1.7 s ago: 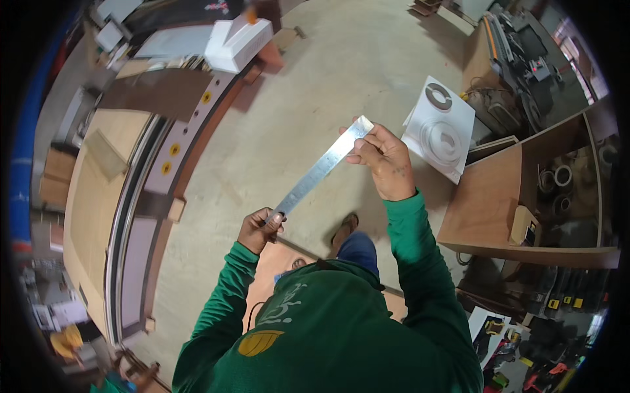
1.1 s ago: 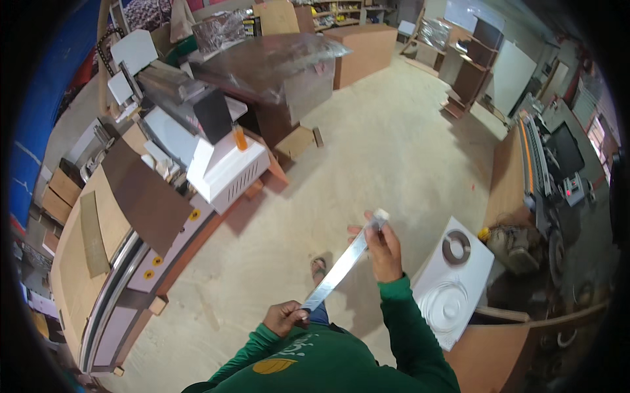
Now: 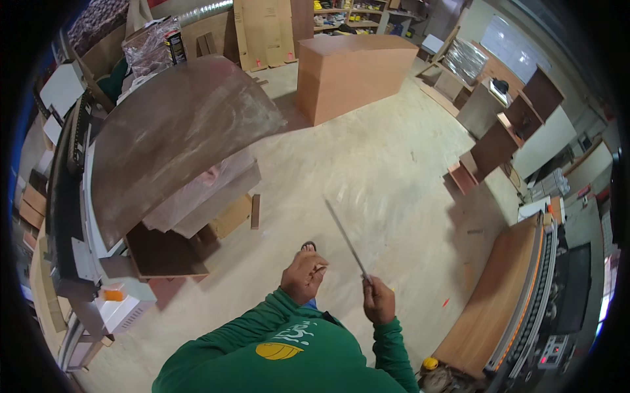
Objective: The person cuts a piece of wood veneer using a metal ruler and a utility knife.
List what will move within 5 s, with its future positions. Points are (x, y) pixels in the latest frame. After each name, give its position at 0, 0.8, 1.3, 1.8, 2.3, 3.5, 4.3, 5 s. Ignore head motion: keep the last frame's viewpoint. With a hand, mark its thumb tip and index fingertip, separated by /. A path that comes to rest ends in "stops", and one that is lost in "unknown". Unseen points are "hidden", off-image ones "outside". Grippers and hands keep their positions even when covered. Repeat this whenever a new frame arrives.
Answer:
steel ruler: (349, 244) (402, 123) (394, 83) (378, 58) (366, 53) stops
left hand: (327, 271)/(325, 265) (396, 108)/(389, 104) (379, 83)/(375, 81) (362, 57)/(356, 62) (357, 54)/(349, 64) (353, 49)/(349, 65) stops
right hand: (366, 283)/(368, 276) (416, 145)/(415, 143) (411, 84)/(410, 85) (392, 55)/(394, 56) (375, 48)/(375, 48) (371, 45)/(370, 45) stops

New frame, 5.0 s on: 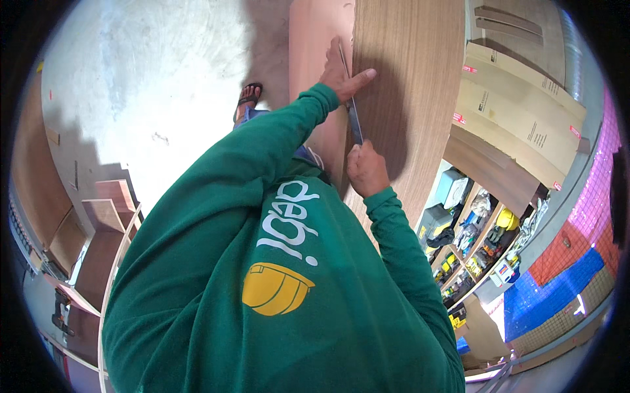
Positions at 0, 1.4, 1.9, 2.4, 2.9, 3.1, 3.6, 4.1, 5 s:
steel ruler: (351, 101) (359, 101) (353, 100) (357, 109) (354, 117) (353, 116) (349, 103) stops
left hand: (375, 76)/(332, 38) (335, 53)/(339, 42) (330, 53)/(338, 40) (375, 64)/(327, 38) (376, 78)/(321, 46) (377, 76)/(324, 49) (371, 60)/(328, 31) (334, 86)/(384, 74) (337, 78)/(382, 78)
right hand: (354, 147)/(360, 151) (366, 153)/(376, 154) (364, 156)/(370, 152) (367, 159)/(368, 156) (360, 171)/(367, 170) (359, 168)/(366, 168) (351, 154)/(357, 155) (359, 153)/(366, 158) (353, 149)/(359, 153)

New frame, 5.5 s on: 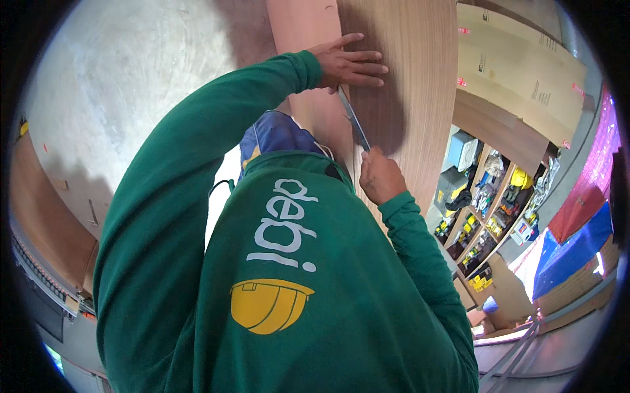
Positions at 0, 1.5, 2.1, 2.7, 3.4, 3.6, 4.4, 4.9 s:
steel ruler: (351, 117) (350, 102) (428, 148) (379, 153) (362, 122) (362, 119) (350, 107) (355, 117)
left hand: (325, 90)/(383, 86) (340, 69)/(382, 64) (343, 122)/(343, 108) (336, 104)/(337, 100) (336, 87)/(380, 80) (339, 90)/(388, 94) (332, 76)/(378, 87) (335, 89)/(382, 87)
right hand: (364, 158)/(370, 160) (363, 139)/(369, 144) (409, 191)/(403, 196) (389, 194)/(385, 189) (377, 152)/(383, 152) (375, 153)/(382, 154) (360, 144)/(367, 142) (367, 153)/(377, 156)

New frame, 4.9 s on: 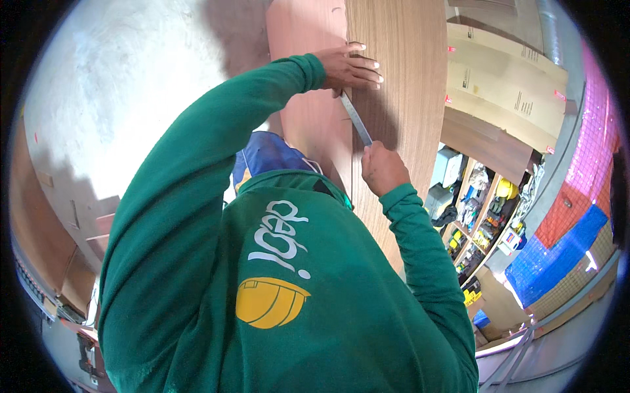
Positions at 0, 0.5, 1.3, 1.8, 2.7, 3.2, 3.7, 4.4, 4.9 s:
steel ruler: (354, 117) (350, 110) (336, 123) (346, 123) (346, 120) (354, 128) (355, 127) (349, 128) (346, 121)
left hand: (335, 91)/(380, 89) (334, 84)/(378, 90) (320, 91)/(367, 91) (339, 80)/(376, 91) (325, 96)/(371, 118) (338, 100)/(370, 118) (337, 103)/(372, 119) (329, 96)/(369, 114) (334, 93)/(374, 113)
right hand: (366, 150)/(374, 155) (358, 139)/(365, 147) (340, 149)/(342, 154) (383, 159)/(361, 158) (373, 191)/(369, 173) (377, 192)/(368, 179) (378, 190)/(374, 174) (382, 171)/(366, 165) (355, 134)/(348, 133)

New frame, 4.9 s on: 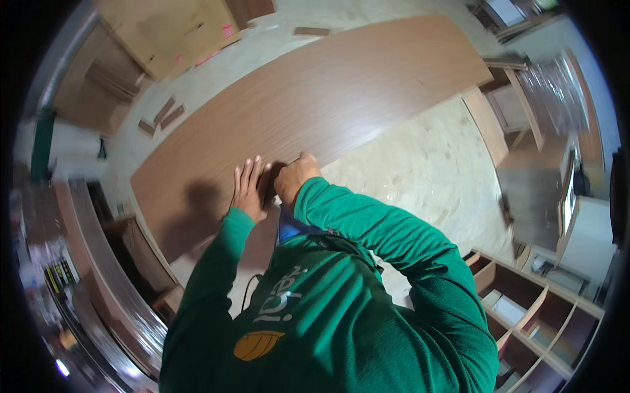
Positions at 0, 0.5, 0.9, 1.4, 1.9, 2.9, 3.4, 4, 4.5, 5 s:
steel ruler: (283, 195) (279, 198) (284, 192) (279, 184) (276, 179) (288, 177) (282, 177) (283, 178) (279, 179) (288, 178)
left hand: (269, 199)/(267, 164) (279, 198)/(265, 175) (273, 203)/(253, 184) (270, 196)/(249, 181) (268, 193)/(250, 177) (272, 191)/(248, 182) (262, 192)/(246, 178) (270, 193)/(246, 174) (271, 192)/(243, 172) (280, 191)/(245, 174)
right hand: (288, 191)/(291, 190) (300, 192)/(306, 187) (303, 186)/(302, 172) (298, 171)/(295, 163) (292, 168)/(289, 158) (318, 159)/(314, 151) (311, 163)/(308, 155) (309, 165)/(306, 157) (301, 167)/(299, 156) (308, 162)/(306, 152)

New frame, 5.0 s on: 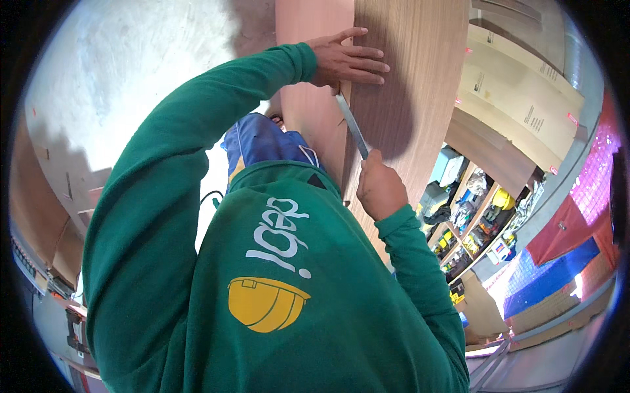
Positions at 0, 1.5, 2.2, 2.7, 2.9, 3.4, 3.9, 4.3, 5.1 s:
steel ruler: (351, 124) (357, 124) (357, 122) (351, 123) (347, 114) (353, 126) (343, 123) (349, 110) (349, 128)
left hand: (328, 91)/(384, 83) (336, 94)/(385, 98) (337, 89)/(386, 92) (331, 90)/(380, 90) (335, 78)/(378, 87) (339, 91)/(382, 99) (323, 92)/(376, 99) (341, 75)/(380, 83) (331, 98)/(336, 95)
right hand: (365, 165)/(373, 166) (368, 164)/(377, 164) (367, 157)/(375, 160) (358, 163)/(365, 163) (352, 150)/(359, 151) (361, 158)/(367, 161) (347, 159)/(354, 161) (348, 144)/(355, 147) (361, 166)/(352, 170)

